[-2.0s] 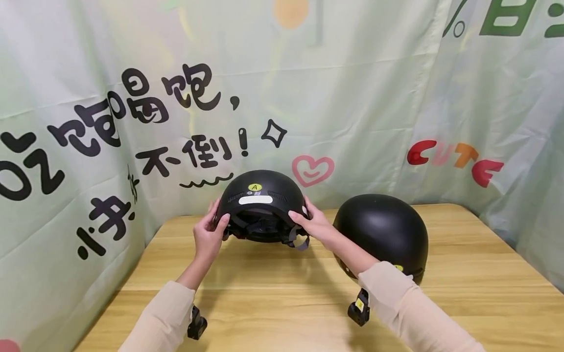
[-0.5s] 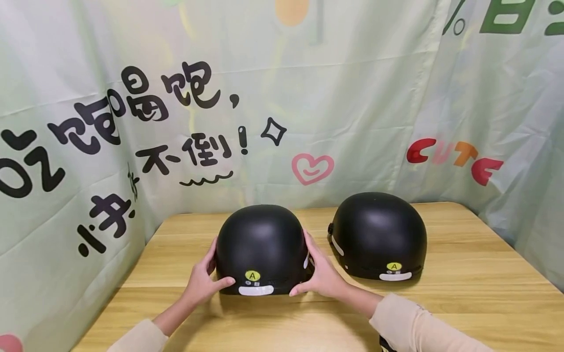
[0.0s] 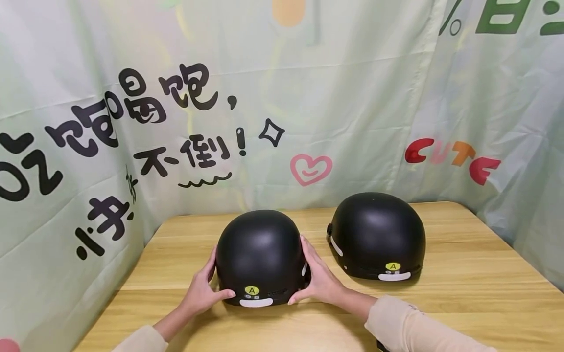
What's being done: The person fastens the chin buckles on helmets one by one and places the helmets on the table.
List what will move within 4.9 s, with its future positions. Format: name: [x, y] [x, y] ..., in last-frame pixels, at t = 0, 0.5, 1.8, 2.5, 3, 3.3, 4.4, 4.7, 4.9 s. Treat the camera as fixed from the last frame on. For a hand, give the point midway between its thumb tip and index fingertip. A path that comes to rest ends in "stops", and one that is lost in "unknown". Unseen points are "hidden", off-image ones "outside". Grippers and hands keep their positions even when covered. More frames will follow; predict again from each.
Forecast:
black helmet: [260, 258] [259, 256] [255, 245] stops
left hand: [230, 270] [229, 268] [226, 258] [222, 244] [242, 227] [257, 220] [331, 231] [339, 240] [346, 249]
right hand: [299, 269] [297, 268] [290, 254] [304, 239] [337, 221] [356, 220] [412, 226] [422, 233] [425, 241]

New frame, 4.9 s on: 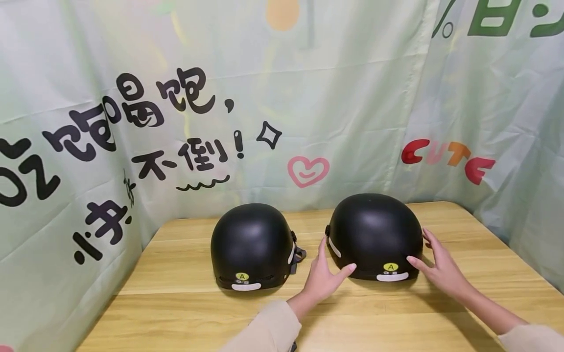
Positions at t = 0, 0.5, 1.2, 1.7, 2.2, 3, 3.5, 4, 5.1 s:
black helmet: [375, 238] [376, 238] [376, 238] [377, 237] [374, 227] [377, 219] [378, 213] [381, 211] [371, 206]
left hand: [344, 250] [352, 254] [352, 256] [350, 253] [345, 240] [346, 225] [348, 217] [349, 212] [326, 203]
right hand: [422, 241] [423, 252] [422, 255] [423, 254] [419, 240] [426, 226] [427, 214] [427, 218] unknown

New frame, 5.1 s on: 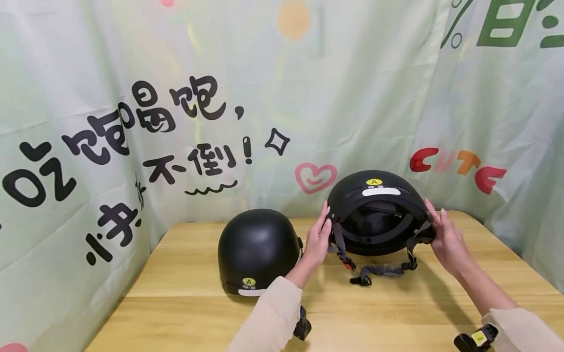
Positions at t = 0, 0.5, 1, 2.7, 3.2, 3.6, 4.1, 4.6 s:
black helmet: [379, 213] [382, 216] [384, 223] [374, 232] [375, 232] [374, 231] [372, 230] [378, 232]
left hand: [334, 209] [335, 210] [337, 214] [339, 227] [339, 227] [338, 229] [335, 228] [350, 229]

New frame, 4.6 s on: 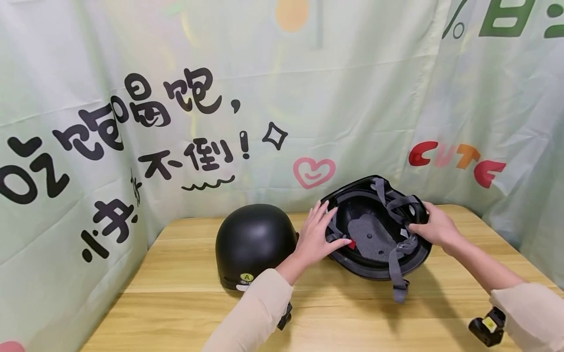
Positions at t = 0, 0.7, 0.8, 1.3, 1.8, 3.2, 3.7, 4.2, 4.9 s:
black helmet: [376, 228] [366, 233] [364, 234] [365, 239] [362, 242] [377, 232] [377, 229] [368, 227] [369, 226]
left hand: [348, 225] [358, 244] [357, 245] [360, 253] [358, 259] [353, 224] [343, 210] stops
right hand: [421, 216] [406, 209] [404, 209] [397, 208] [390, 209] [421, 212] [427, 227] [415, 229] [405, 215]

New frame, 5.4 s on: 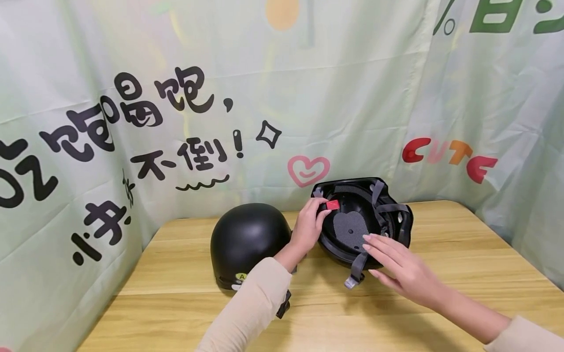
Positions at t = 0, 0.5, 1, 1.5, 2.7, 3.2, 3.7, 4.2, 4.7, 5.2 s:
right hand: [372, 261] [365, 277] [365, 280] [366, 272] [367, 229] [365, 220] [360, 216] [361, 210] [365, 215] [360, 209]

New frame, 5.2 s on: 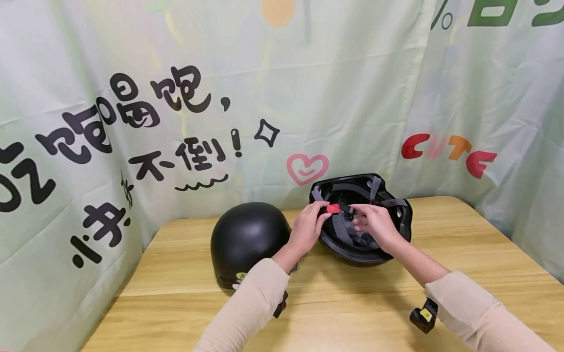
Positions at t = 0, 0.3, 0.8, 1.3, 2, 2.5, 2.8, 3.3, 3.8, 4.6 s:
left hand: [335, 210] [333, 208] [332, 208] [338, 217] [345, 221] [347, 226] [346, 226] stops
right hand: [360, 206] [350, 211] [348, 213] [351, 219] [358, 221] [360, 225] [359, 226] [358, 227] [355, 229] [351, 230]

